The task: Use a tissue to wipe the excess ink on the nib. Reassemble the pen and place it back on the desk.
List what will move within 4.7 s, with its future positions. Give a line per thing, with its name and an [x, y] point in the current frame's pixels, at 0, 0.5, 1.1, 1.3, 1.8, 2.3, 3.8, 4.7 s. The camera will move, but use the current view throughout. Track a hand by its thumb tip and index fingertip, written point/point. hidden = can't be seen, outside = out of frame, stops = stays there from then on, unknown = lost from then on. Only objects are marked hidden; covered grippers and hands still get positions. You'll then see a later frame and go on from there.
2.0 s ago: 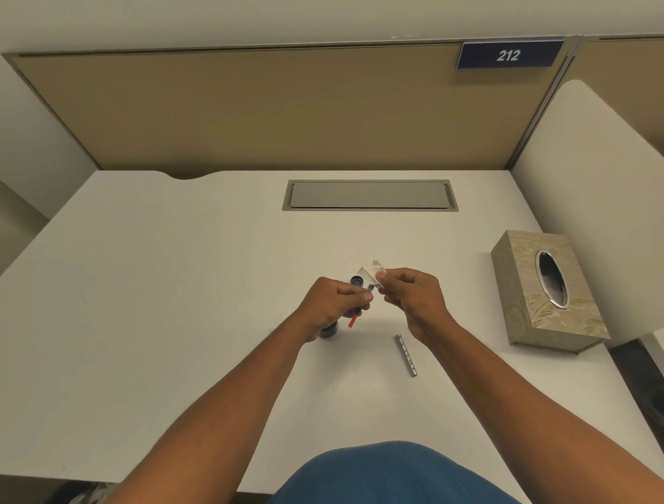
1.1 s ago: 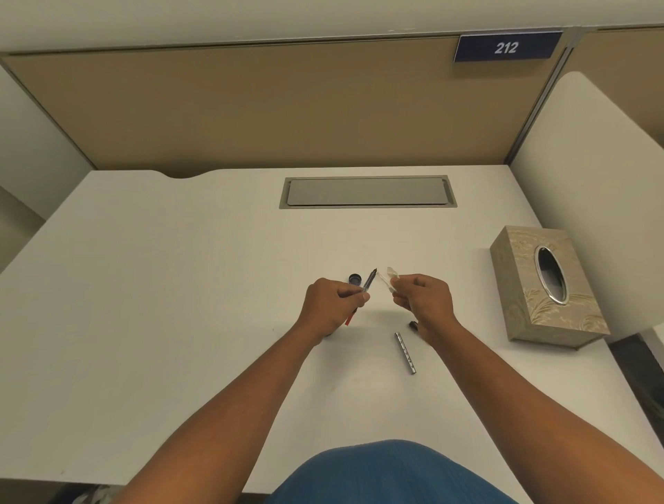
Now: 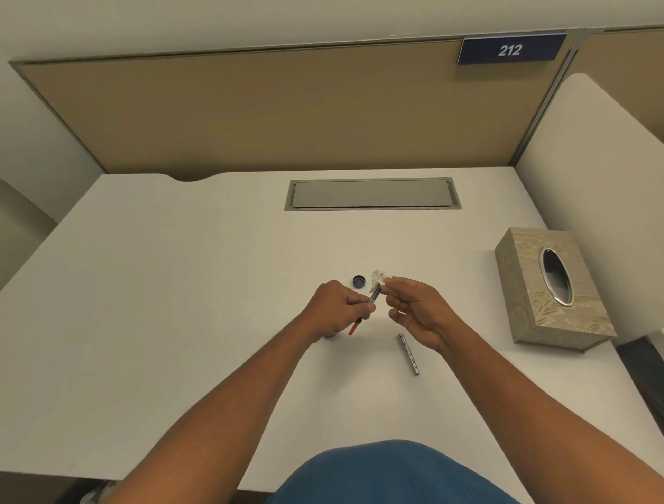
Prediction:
crumpled white tissue: [379, 279] [378, 271] [388, 273] [387, 278] [389, 283] [388, 284] [357, 285] [347, 264]
pen nib section with red converter: [372, 297] [367, 301] [379, 297] [380, 301] [385, 306] [369, 311] [357, 301] [354, 273]
silver pen barrel: [409, 354] [409, 354] [409, 354] [409, 354] [409, 354] [409, 354] [399, 340] [381, 308]
left hand: [370, 305]/[368, 314] [367, 297]/[380, 307] [377, 292]/[383, 304] [378, 299]/[388, 312] [384, 306]/[390, 315] [369, 309]/[377, 312] [355, 297]/[365, 297] [357, 272]/[361, 273]
right hand: [382, 282]/[379, 282] [379, 273]/[372, 271] [389, 275]/[383, 275] [389, 279]/[382, 281] [391, 285]/[385, 287] [393, 283]/[386, 285] [405, 350]/[407, 353] [389, 321]/[390, 323]

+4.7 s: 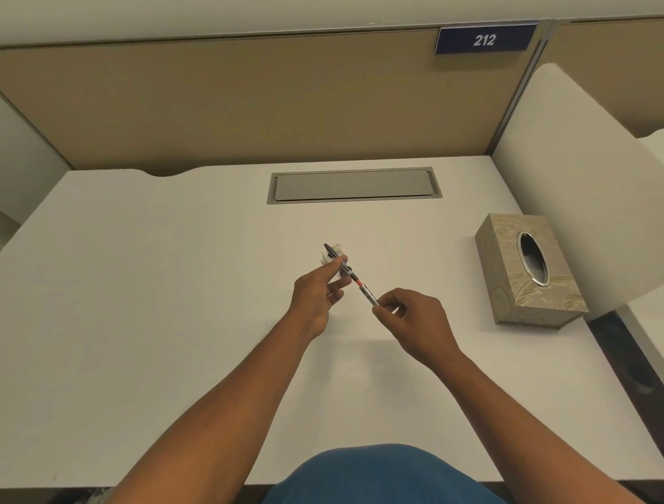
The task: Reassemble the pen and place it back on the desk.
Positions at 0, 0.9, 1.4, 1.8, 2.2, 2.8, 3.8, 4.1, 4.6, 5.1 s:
crumpled white tissue: [334, 254] [343, 258] [348, 259] [348, 256] [349, 257] [350, 258] [354, 265] [353, 266] [350, 270] [346, 270]
silver pen barrel: [369, 296] [365, 288] [368, 285] [363, 282] [363, 282] [363, 287] [361, 287] [360, 291] [358, 295] [351, 294]
left hand: [344, 261]/[348, 262] [354, 266]/[355, 270] [355, 267]/[358, 270] [355, 264]/[358, 267] [356, 264]/[359, 268] [355, 266]/[359, 270] [358, 271]/[362, 275] [357, 273]/[362, 277] [356, 276]/[360, 280] [350, 277]/[356, 281]
right hand: [378, 308]/[379, 310] [375, 300]/[375, 302] [381, 281]/[373, 287] [375, 289]/[373, 292] [373, 293]/[370, 297] [374, 292]/[364, 300] [367, 295]/[371, 289] [370, 294]/[366, 297] [360, 303]/[364, 301] [356, 301]/[357, 299]

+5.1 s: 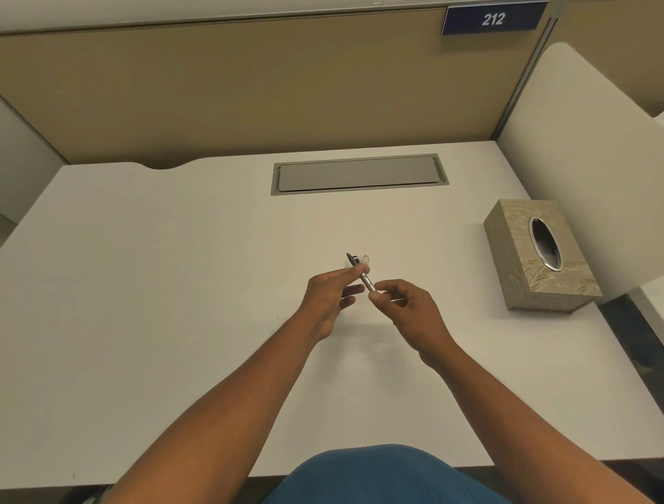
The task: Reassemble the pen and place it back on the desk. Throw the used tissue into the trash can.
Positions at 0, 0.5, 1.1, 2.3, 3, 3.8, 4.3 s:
crumpled white tissue: [360, 260] [366, 258] [352, 260] [327, 267] [320, 309] [189, 401] outside
pen nib section with red converter: [354, 261] [359, 260] [382, 264] [380, 289] [379, 291] [379, 291] hidden
silver pen barrel: [368, 284] [371, 284] [389, 287] [381, 306] [370, 329] [350, 369] hidden
left hand: [365, 267]/[370, 271] [369, 266]/[374, 268] [363, 262]/[364, 266] [331, 275]/[335, 276] [308, 311]/[319, 318] [144, 428]/[163, 425] outside
right hand: [373, 291]/[373, 289] [376, 294]/[371, 302] [392, 296]/[387, 301] [384, 312]/[391, 311] [323, 317]/[320, 302] [203, 401]/[203, 402] outside

